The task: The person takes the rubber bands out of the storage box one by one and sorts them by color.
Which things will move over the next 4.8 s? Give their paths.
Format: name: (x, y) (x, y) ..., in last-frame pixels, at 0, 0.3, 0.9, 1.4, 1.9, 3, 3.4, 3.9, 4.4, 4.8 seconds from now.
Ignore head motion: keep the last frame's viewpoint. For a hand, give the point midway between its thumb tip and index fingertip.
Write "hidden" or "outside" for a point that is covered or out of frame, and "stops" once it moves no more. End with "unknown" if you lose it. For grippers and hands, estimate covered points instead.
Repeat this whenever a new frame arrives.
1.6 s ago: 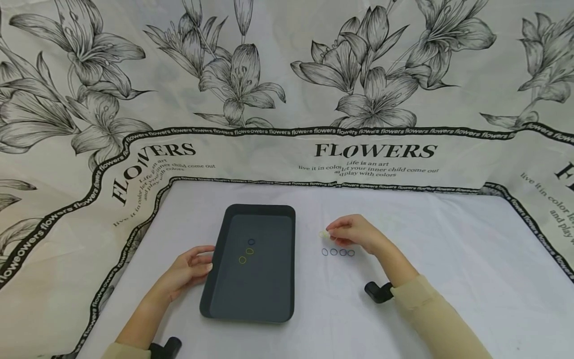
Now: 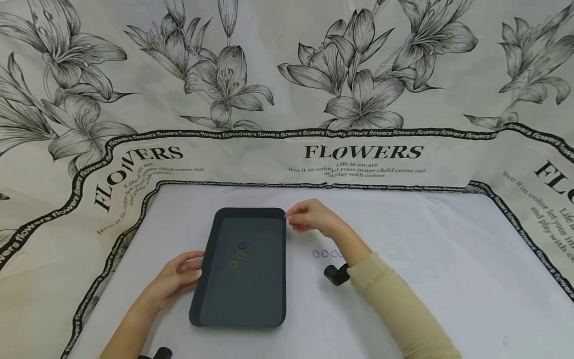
blue rubber band: (242, 245) (242, 245) (242, 245) (242, 245) (242, 245) (242, 247) (242, 247) (244, 242) (253, 238) (264, 239)
right hand: (297, 218) (285, 218) (264, 221) (252, 228) (250, 237) (251, 246) (253, 246) (254, 239) (263, 236) (273, 235)

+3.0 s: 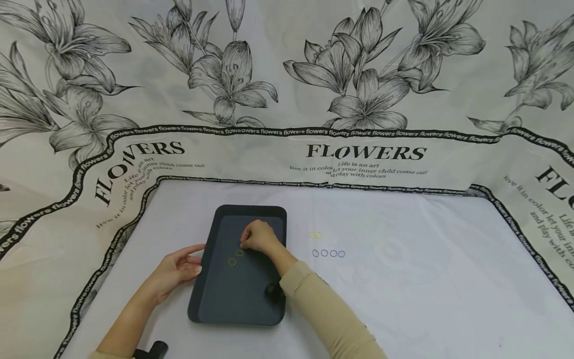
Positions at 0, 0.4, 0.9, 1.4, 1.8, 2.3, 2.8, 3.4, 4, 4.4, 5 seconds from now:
blue rubber band: (242, 244) (242, 245) (244, 240) (254, 236) (265, 237) (277, 234) (297, 232) (311, 235) (323, 237) (332, 239) (343, 243)
right hand: (251, 244) (253, 244) (254, 237) (264, 234) (274, 234) (287, 231) (305, 230) (321, 233) (333, 235) (339, 237) (350, 240)

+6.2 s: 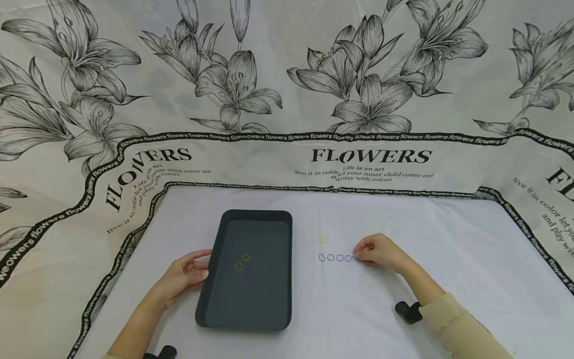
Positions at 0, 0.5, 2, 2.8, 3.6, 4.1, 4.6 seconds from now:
right hand: (363, 254) (358, 242) (310, 222) (279, 226) (260, 236) (252, 244) (255, 254)

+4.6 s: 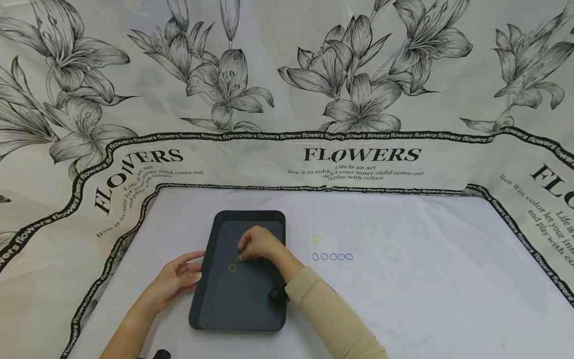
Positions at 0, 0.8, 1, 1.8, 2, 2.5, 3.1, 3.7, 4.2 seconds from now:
yellow rubber band: (239, 258) (238, 259) (238, 258) (239, 246) (244, 243) (258, 233) (283, 233) (307, 235) (322, 238)
right hand: (249, 254) (248, 259) (248, 257) (249, 245) (253, 242) (268, 231) (292, 232) (316, 234) (332, 238)

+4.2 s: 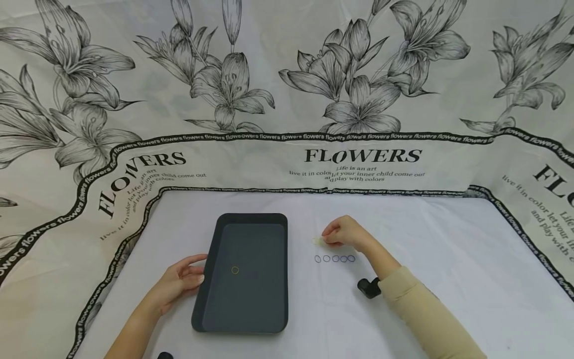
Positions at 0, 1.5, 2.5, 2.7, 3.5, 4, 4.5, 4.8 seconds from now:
right hand: (333, 238) (337, 234) (310, 225) (303, 227) (273, 232) (257, 240) (249, 247) (243, 253)

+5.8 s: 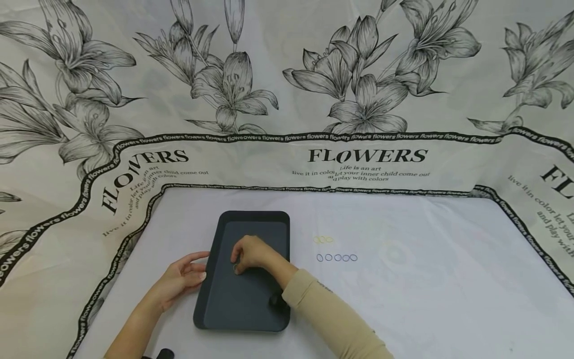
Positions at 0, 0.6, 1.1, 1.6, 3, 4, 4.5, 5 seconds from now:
yellow rubber band: (236, 267) (236, 269) (235, 266) (233, 265) (251, 248) (277, 237) (290, 233) (304, 232)
right hand: (244, 267) (245, 268) (245, 264) (242, 262) (260, 243) (288, 234) (301, 230) (313, 227)

